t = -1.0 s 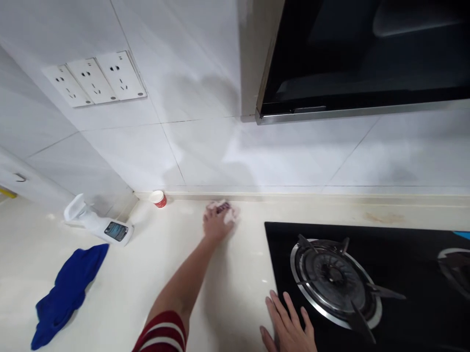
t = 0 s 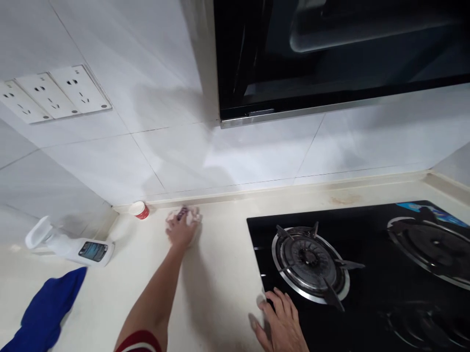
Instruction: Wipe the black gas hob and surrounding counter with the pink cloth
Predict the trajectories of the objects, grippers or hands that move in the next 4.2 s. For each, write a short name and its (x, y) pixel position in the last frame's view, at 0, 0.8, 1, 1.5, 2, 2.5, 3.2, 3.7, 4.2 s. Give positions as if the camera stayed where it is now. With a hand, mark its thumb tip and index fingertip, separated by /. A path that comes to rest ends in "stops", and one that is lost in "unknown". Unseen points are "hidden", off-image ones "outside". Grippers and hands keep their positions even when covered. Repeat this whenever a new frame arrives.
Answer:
pink cloth: (184, 219) (251, 295) (262, 347) outside (235, 248) (157, 249) (222, 229) outside outside
left hand: (195, 221)/(185, 214) (271, 335)/(265, 298) outside/(268, 343) outside/(128, 343) outside/(131, 347) outside outside outside/(119, 349) outside/(121, 348)
right hand: (255, 320)/(256, 305) (269, 314)/(270, 297) (274, 312)/(271, 299) outside (227, 250)/(234, 238) (141, 271)/(146, 253) (212, 237)/(218, 226) outside outside

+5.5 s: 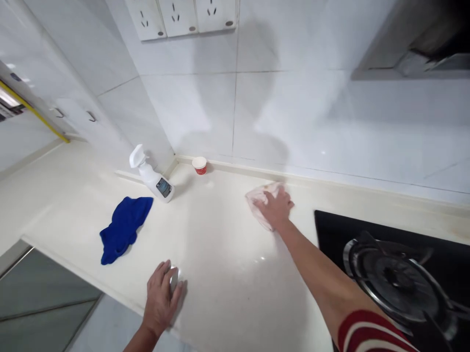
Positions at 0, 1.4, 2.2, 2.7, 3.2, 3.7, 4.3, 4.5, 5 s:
pink cloth: (267, 203) (212, 307) (348, 333) (318, 230) (325, 219) (325, 311) outside outside outside
left hand: (178, 283)/(176, 271) (177, 279)/(175, 268) (178, 277)/(176, 266) (175, 278)/(174, 268) (176, 277)/(174, 267) (179, 274)/(176, 264) (206, 278)/(204, 262) (267, 305)/(267, 286) (304, 297)/(300, 280)
right hand: (255, 202)/(263, 196) (211, 337)/(212, 308) (343, 338)/(344, 322) (325, 224)/(328, 214) (309, 220)/(317, 215) (316, 323)/(319, 302) outside outside (463, 351)/(453, 324)

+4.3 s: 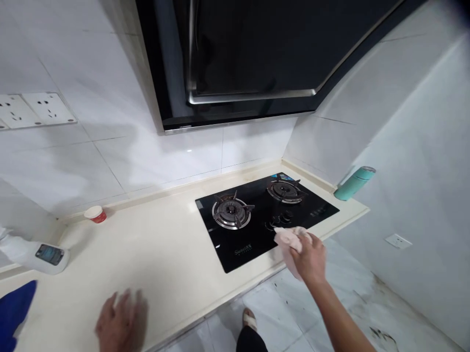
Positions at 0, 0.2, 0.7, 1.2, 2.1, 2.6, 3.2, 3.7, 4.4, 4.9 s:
pink cloth: (292, 247) (251, 229) (261, 219) (259, 203) (221, 195) (196, 208) (220, 195) (206, 201) (233, 192) (261, 210)
left hand: (133, 303)/(129, 295) (183, 275)/(181, 266) (205, 255)/(202, 247) stops
right hand: (290, 247)/(293, 236) (249, 238)/(250, 226) (256, 225)/(253, 218) (254, 203)/(248, 198) (223, 198)/(216, 197) (194, 215)/(189, 211) (223, 195)/(217, 191) (213, 205)/(204, 201) (237, 194)/(230, 192) (261, 212)/(255, 206)

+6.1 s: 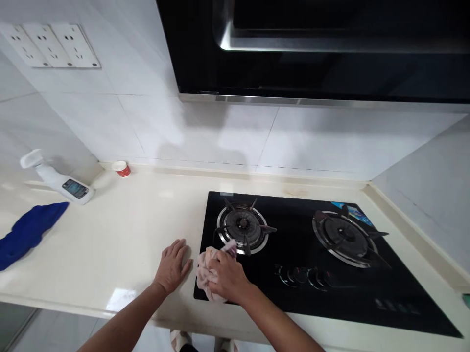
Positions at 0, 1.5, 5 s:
pink cloth: (213, 273) (348, 275) (305, 231)
right hand: (210, 285)/(209, 268) (341, 270)/(339, 262) (297, 231)/(296, 222)

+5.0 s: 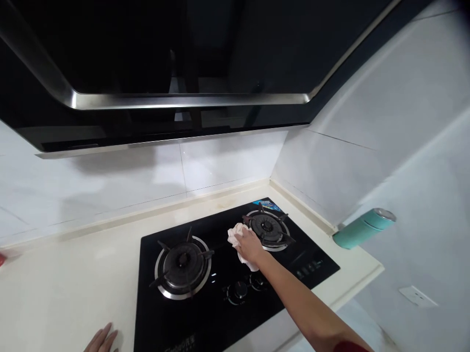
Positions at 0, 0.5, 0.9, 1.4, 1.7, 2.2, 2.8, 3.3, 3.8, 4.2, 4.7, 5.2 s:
pink cloth: (242, 243) (243, 252) (223, 226) (226, 245) (239, 272) (261, 266) (276, 301) (270, 270) (241, 260) (236, 258) (245, 261) (259, 294)
right hand: (236, 247)/(234, 237) (245, 256)/(237, 248) (217, 227)/(212, 219) (225, 246)/(209, 242) (244, 274)/(229, 280) (258, 264)/(246, 265) (276, 323)/(269, 302) (272, 258)/(270, 251) (241, 257)/(251, 244) (233, 265)/(241, 249) (248, 285)/(249, 273) (278, 317)/(273, 311)

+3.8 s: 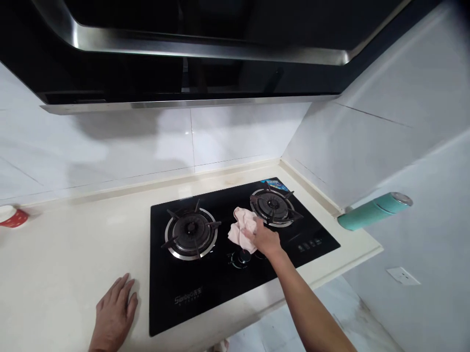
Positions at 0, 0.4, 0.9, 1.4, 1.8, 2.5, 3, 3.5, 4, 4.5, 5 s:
pink cloth: (245, 231) (240, 228) (248, 232) (259, 260) (251, 249) (296, 245) (275, 240) (251, 227) (241, 237) (234, 242) (223, 250)
right hand: (245, 228)/(255, 217) (237, 234)/(245, 221) (250, 251)/(251, 242) (276, 278)/(271, 273) (252, 268)/(247, 244) (299, 252)/(296, 242) (267, 236)/(262, 235) (242, 231)/(233, 219) (230, 254)/(222, 245) (229, 270)/(213, 265) (229, 263)/(221, 247)

